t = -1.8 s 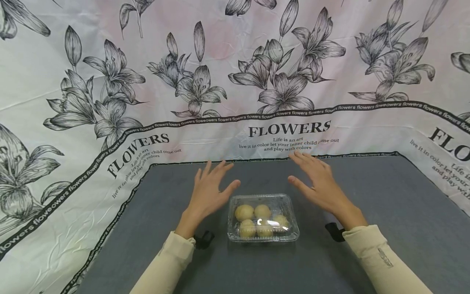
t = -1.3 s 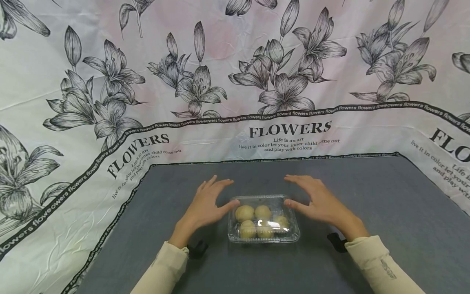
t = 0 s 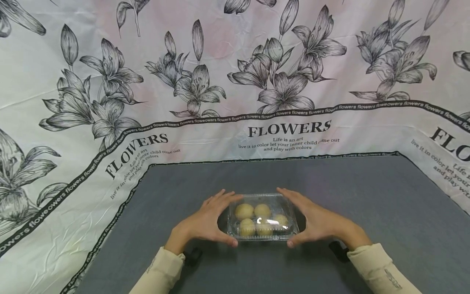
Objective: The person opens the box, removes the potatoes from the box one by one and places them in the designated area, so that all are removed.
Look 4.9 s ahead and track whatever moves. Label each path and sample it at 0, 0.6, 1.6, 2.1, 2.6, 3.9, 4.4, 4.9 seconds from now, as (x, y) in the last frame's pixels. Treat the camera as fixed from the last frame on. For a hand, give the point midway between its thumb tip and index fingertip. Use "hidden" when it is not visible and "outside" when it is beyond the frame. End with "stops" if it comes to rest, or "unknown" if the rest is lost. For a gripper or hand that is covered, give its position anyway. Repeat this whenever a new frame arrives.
clear plastic clamshell box: (262, 217) (261, 208) (260, 204) (260, 204) (260, 203) (260, 200) stops
left hand: (244, 218) (243, 209) (244, 206) (245, 206) (245, 205) (244, 203) (242, 202) (240, 200)
right hand: (284, 214) (282, 205) (281, 202) stops

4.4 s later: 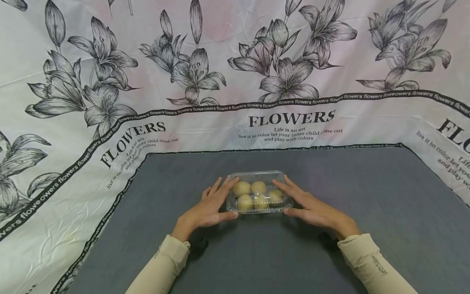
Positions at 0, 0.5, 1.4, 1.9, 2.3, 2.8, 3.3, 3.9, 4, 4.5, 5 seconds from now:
right hand: (280, 195) (280, 195) (282, 191) (283, 187) (284, 181) (284, 174) (283, 167) (284, 162) stops

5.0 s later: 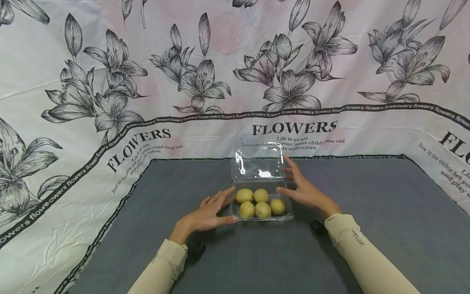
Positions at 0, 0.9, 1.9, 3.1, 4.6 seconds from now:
right hand: (284, 171) (283, 183) (276, 203) (274, 208) (276, 197)

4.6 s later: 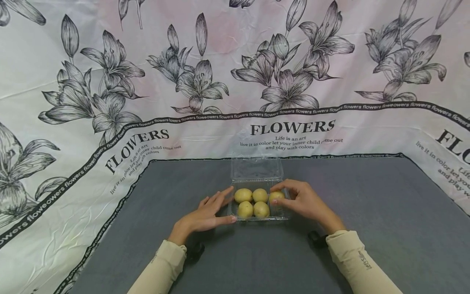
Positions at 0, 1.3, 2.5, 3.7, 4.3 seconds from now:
small yellow potato: (276, 198) (287, 187) (300, 186) (305, 193) (305, 194)
right hand: (274, 196) (288, 184) (300, 182) (304, 188) (303, 190)

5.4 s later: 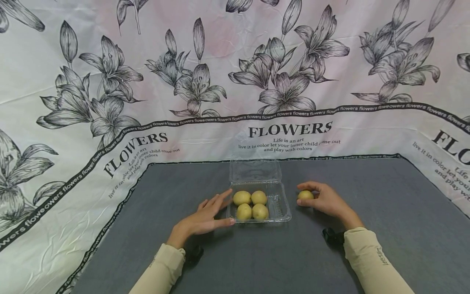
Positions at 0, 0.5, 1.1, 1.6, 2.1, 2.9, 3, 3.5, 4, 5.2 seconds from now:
right hand: (299, 194) (301, 192) (303, 184) (294, 181) (283, 184) (267, 201) (266, 203) (264, 207) stops

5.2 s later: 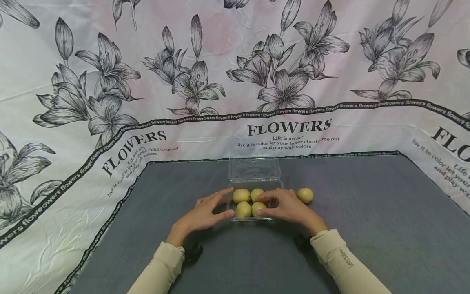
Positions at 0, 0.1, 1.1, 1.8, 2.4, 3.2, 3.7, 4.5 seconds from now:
small yellow potato: (258, 210) (258, 210) (259, 210) (259, 209) (260, 208) (261, 205) (265, 201) (271, 193)
right hand: (260, 206) (259, 206) (259, 207) (259, 206) (260, 205) (261, 202) (265, 197) (271, 190)

